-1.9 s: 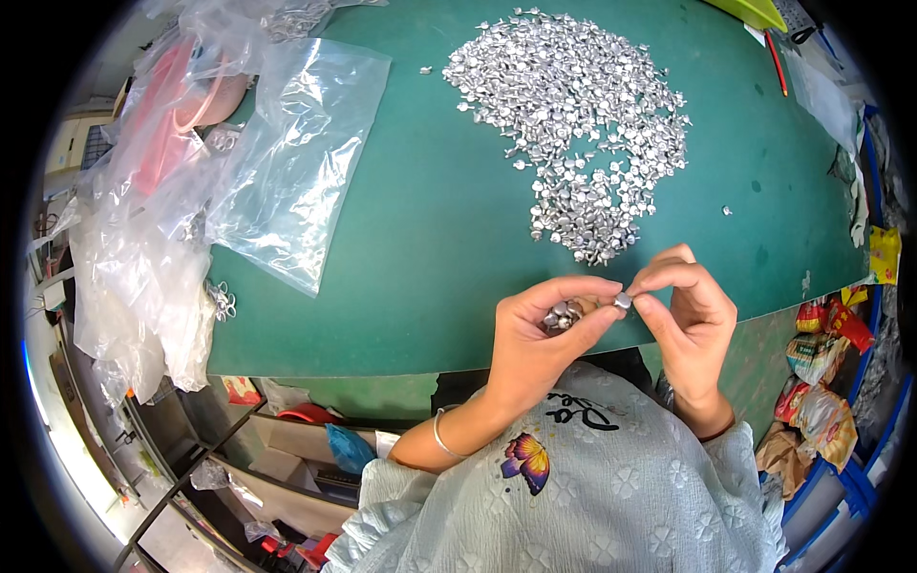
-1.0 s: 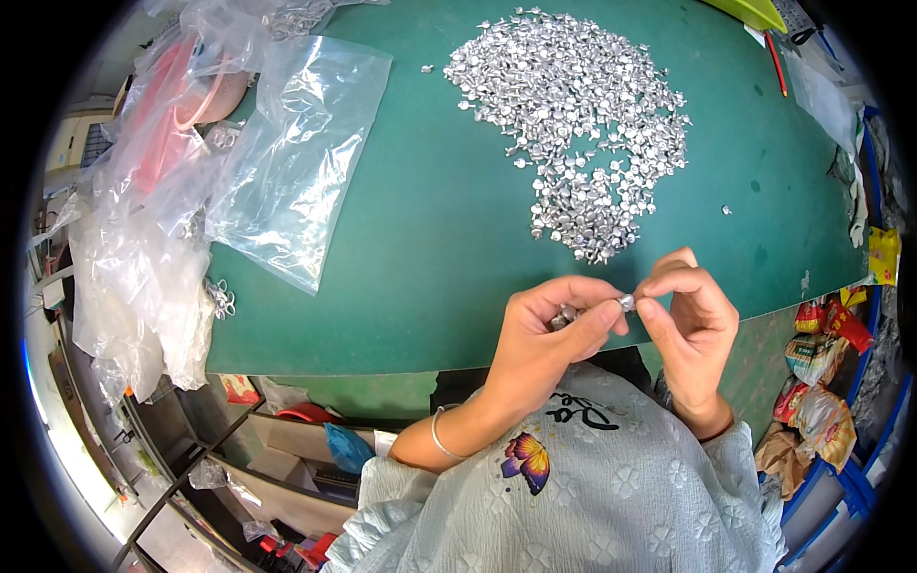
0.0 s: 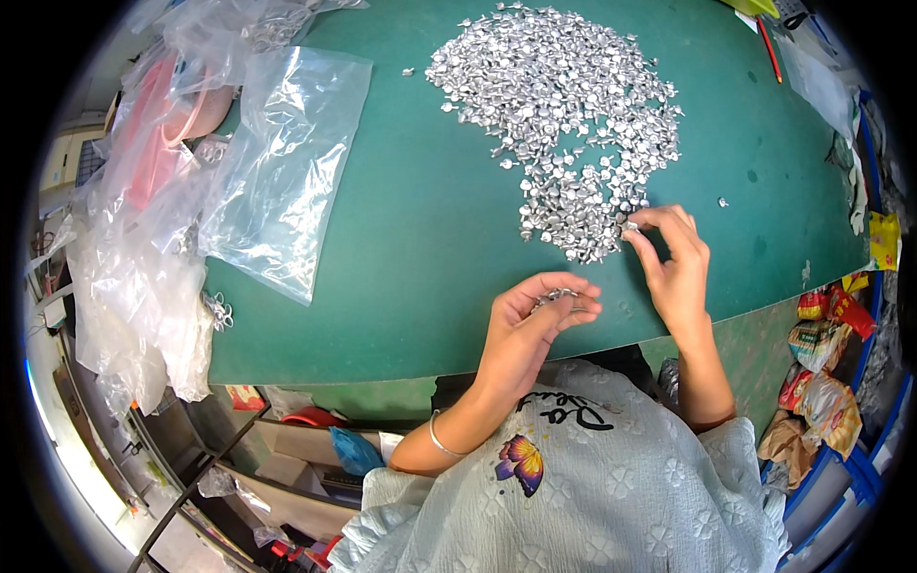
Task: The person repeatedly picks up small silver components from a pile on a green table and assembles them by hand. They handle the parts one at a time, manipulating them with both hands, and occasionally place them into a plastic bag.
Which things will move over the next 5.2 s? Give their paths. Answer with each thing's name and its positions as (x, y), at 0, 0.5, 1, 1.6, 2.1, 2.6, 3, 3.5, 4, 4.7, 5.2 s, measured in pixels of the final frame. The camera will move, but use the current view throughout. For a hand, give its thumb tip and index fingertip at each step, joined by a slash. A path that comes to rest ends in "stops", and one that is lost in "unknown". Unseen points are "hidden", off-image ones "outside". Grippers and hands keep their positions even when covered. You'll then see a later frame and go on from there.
handful of small silver components: (553, 299) (554, 309) (556, 317) (560, 325) (564, 331) (564, 333) (550, 321) (538, 342) (523, 293) (591, 302) (597, 319)
small silver component: (629, 226) (603, 292) (605, 302) (610, 317) (615, 325) (618, 330) (582, 322) hidden hidden hidden hidden
small silver component: hidden hidden hidden hidden hidden hidden hidden hidden (756, 192) (676, 292) (681, 314)
left hand: (566, 290)/(585, 281) (597, 306)/(600, 285) (598, 312)/(598, 302) (599, 327)/(602, 308) (605, 336)/(610, 314) (608, 339)/(613, 318) (569, 328)/(577, 321) (545, 306)/(570, 319) (552, 278)/(565, 275) (650, 303)/(659, 279) (658, 321)/(667, 299)
right hand: (632, 235)/(634, 223) (611, 298)/(613, 283) (612, 308)/(615, 297) (613, 326)/(620, 310) (620, 333)/(626, 319) (622, 335)/(630, 322) (598, 314)/(604, 306) (567, 253)/(564, 240) (761, 196)/(763, 192) (679, 293)/(676, 291) (687, 307)/(679, 313)

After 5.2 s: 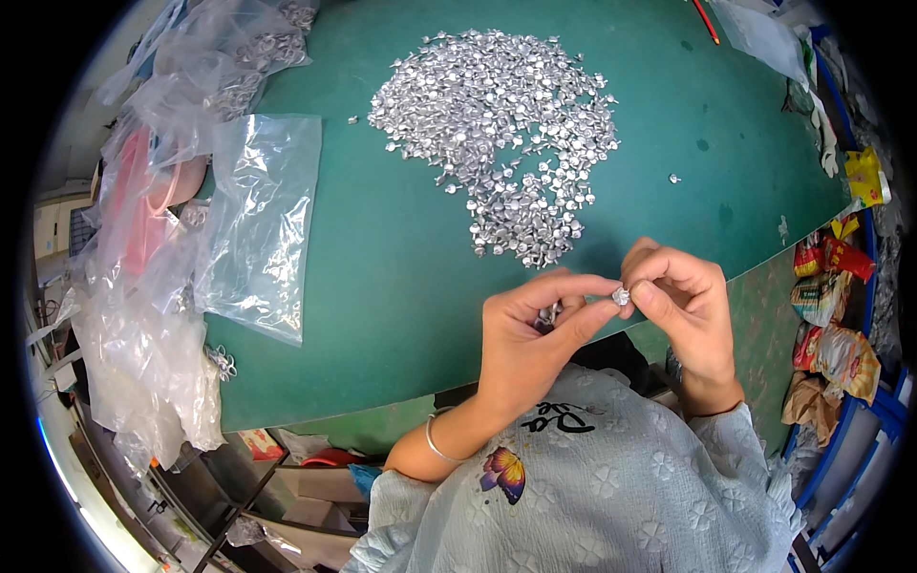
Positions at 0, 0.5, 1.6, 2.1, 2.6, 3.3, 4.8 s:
handful of small silver components: (546, 317) (549, 326) (557, 343) hidden hidden (504, 310) (522, 325)
small silver component: (620, 297) (625, 308) (631, 321) (698, 162) (705, 162) stops
left hand: (608, 308)/(612, 285) (613, 317)/(618, 294) (617, 328)/(622, 305) (559, 229)/(554, 221) (506, 244)/(502, 238) (552, 290)/(547, 267) (524, 282)/(549, 293)
right hand: (633, 289)/(627, 297) (637, 304)/(634, 299) (634, 322)/(637, 308) (706, 164)/(702, 163) (571, 238)/(567, 204) (582, 274)/(581, 263) (576, 227)/(572, 217)

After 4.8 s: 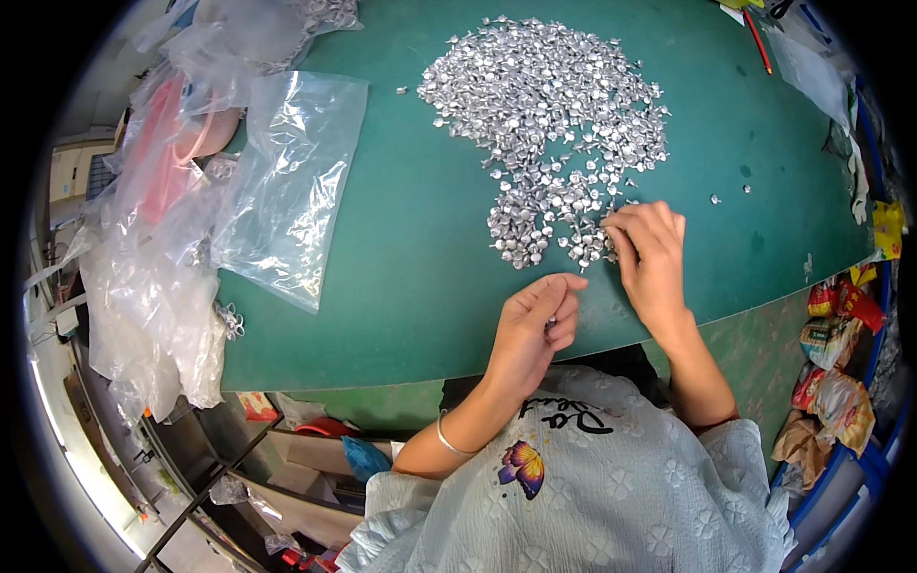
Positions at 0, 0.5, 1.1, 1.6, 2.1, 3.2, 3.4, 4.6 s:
handful of small silver components: (550, 322) (555, 317) (557, 317) (551, 296) (548, 309) (563, 341) (551, 330) (538, 315)
small silver component: hidden hidden hidden (595, 277) (598, 296) hidden hidden hidden
left hand: (558, 279)/(581, 294) (562, 286)/(586, 276) (567, 292)/(588, 279) (585, 281)/(590, 264) (595, 310)/(593, 286) (574, 311)/(579, 323) (559, 290)/(578, 309) (581, 305)/(588, 282)
right hand: (615, 232)/(614, 222) (622, 229)/(624, 216) (616, 234)/(617, 228) (608, 271)/(609, 265) (612, 300)/(617, 287) (572, 236)/(574, 188) (573, 290)/(554, 250) (598, 296)/(592, 297)

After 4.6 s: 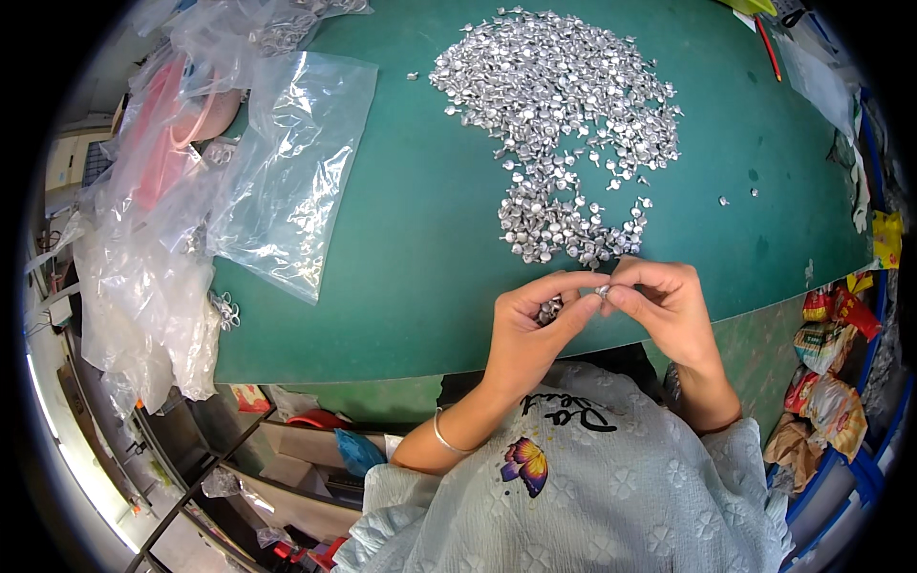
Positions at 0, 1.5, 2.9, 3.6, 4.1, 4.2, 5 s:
handful of small silver components: (549, 311) (558, 331) (551, 298) (547, 279) (548, 356) (541, 381) (573, 378)
small silver component: (603, 291) (623, 325) hidden hidden hidden hidden hidden
left hand: (593, 301)/(600, 279) (611, 331)/(616, 316) (589, 289)/(588, 273) (584, 282)/(582, 277) (579, 363)/(580, 354) (577, 395)/(579, 377) (610, 378)/(610, 375)
right hand: (610, 293)/(603, 294) (635, 325)/(636, 332) (609, 277)/(603, 265) (601, 262)/(597, 247) (609, 323)/(606, 308) (613, 349)/(615, 348) (626, 382)/(628, 378)

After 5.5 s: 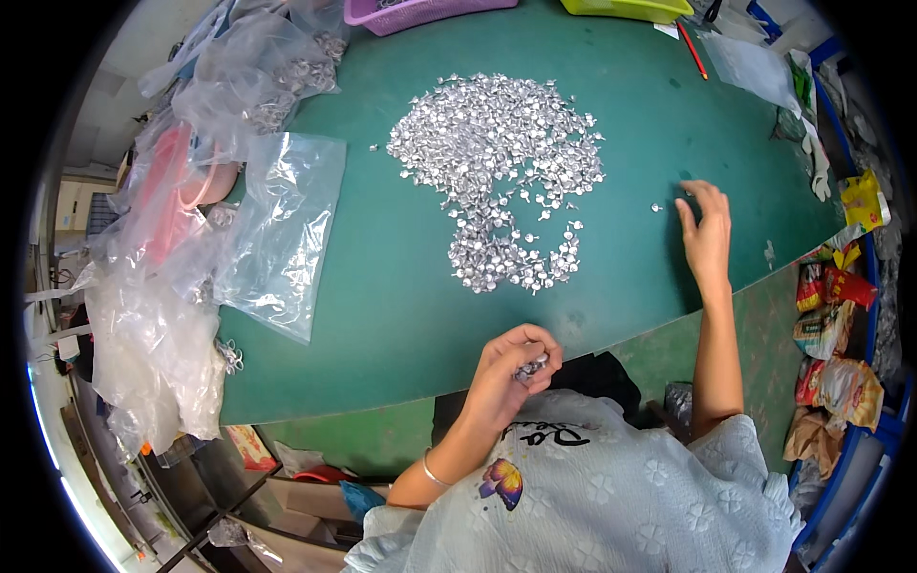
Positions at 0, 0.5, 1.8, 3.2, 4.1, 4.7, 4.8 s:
handful of small silver components: (530, 368) (535, 349) hidden hidden hidden hidden hidden
small silver component: (670, 202) (649, 215) (255, 478) outside hidden hidden hidden
left hand: (539, 339)/(551, 347) (532, 309)/(554, 316) (257, 484)/(267, 471) outside outside outside outside
right hand: (682, 202)/(685, 188) (653, 221)/(650, 212) (257, 476)/(252, 467) outside outside outside outside

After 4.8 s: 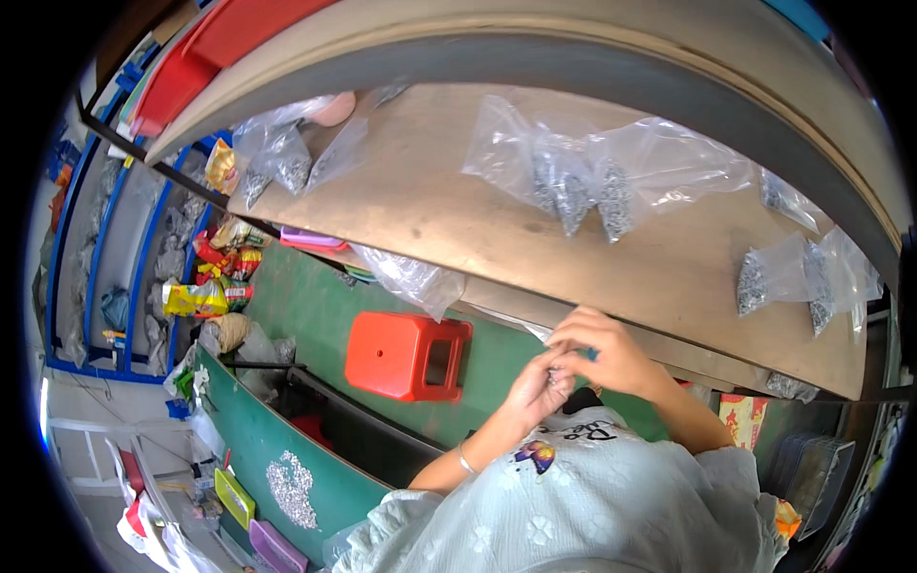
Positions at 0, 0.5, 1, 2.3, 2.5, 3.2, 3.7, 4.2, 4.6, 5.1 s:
handful of small silver components: hidden hidden (380, 473) (307, 469) (306, 465) (286, 442) (279, 433) (278, 435) (289, 452) hidden
small silver component: hidden hidden hidden (283, 457) (279, 459) (273, 438) (266, 427) (264, 428) (271, 449) hidden
left hand: (562, 345)/(570, 348) (402, 397)/(405, 386) (361, 466)/(357, 458) (303, 474)/(300, 468) (302, 471)/(299, 466) (275, 436)/(276, 439) (270, 426)/(268, 431) (269, 427)/(266, 431) (280, 449)/(279, 449) (302, 470)/(302, 468)
right hand: (564, 365)/(558, 348) (416, 415)/(409, 410) (341, 458)/(335, 459) (283, 454)/(281, 458) (279, 456)/(279, 461) (271, 436)/(272, 441) (264, 426)/(264, 429) (262, 426)/(258, 429) (270, 445)/(267, 447) (256, 518)/(254, 521)

